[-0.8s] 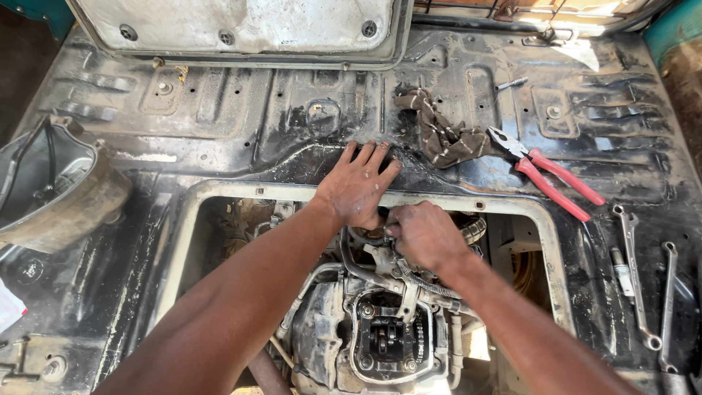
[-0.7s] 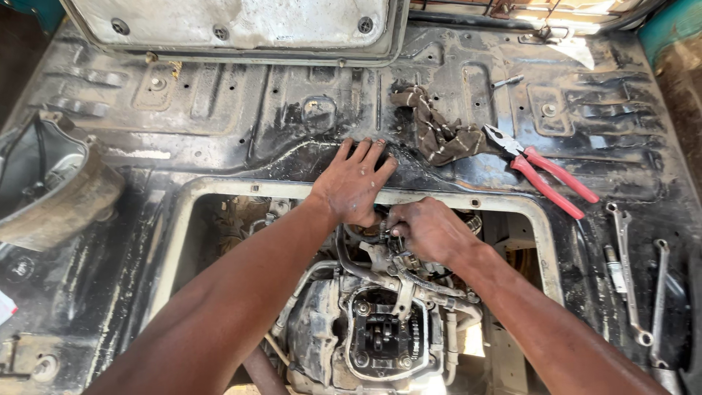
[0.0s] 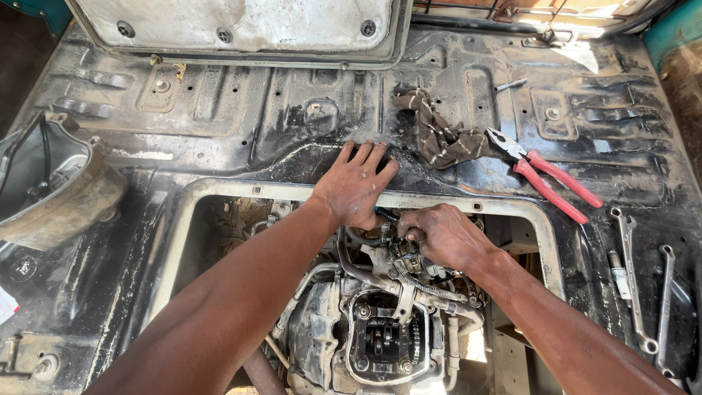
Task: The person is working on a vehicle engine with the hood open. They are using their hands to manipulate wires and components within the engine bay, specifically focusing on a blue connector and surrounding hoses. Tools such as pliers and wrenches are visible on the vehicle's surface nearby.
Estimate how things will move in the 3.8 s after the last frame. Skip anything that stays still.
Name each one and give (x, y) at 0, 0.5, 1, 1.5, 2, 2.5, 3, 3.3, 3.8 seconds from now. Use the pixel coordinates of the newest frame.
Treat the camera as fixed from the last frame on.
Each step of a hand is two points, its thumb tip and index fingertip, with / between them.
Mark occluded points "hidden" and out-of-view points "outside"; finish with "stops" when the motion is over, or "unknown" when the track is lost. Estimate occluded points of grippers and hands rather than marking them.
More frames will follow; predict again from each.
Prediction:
right hand: (420, 238)/(405, 234) (430, 244)/(404, 237) (405, 240)/(412, 235) (391, 237)/(407, 241) (405, 241)/(405, 237) (409, 233)/(398, 229) (419, 239)/(404, 234) (423, 240)/(404, 235) (400, 238)/(401, 232)

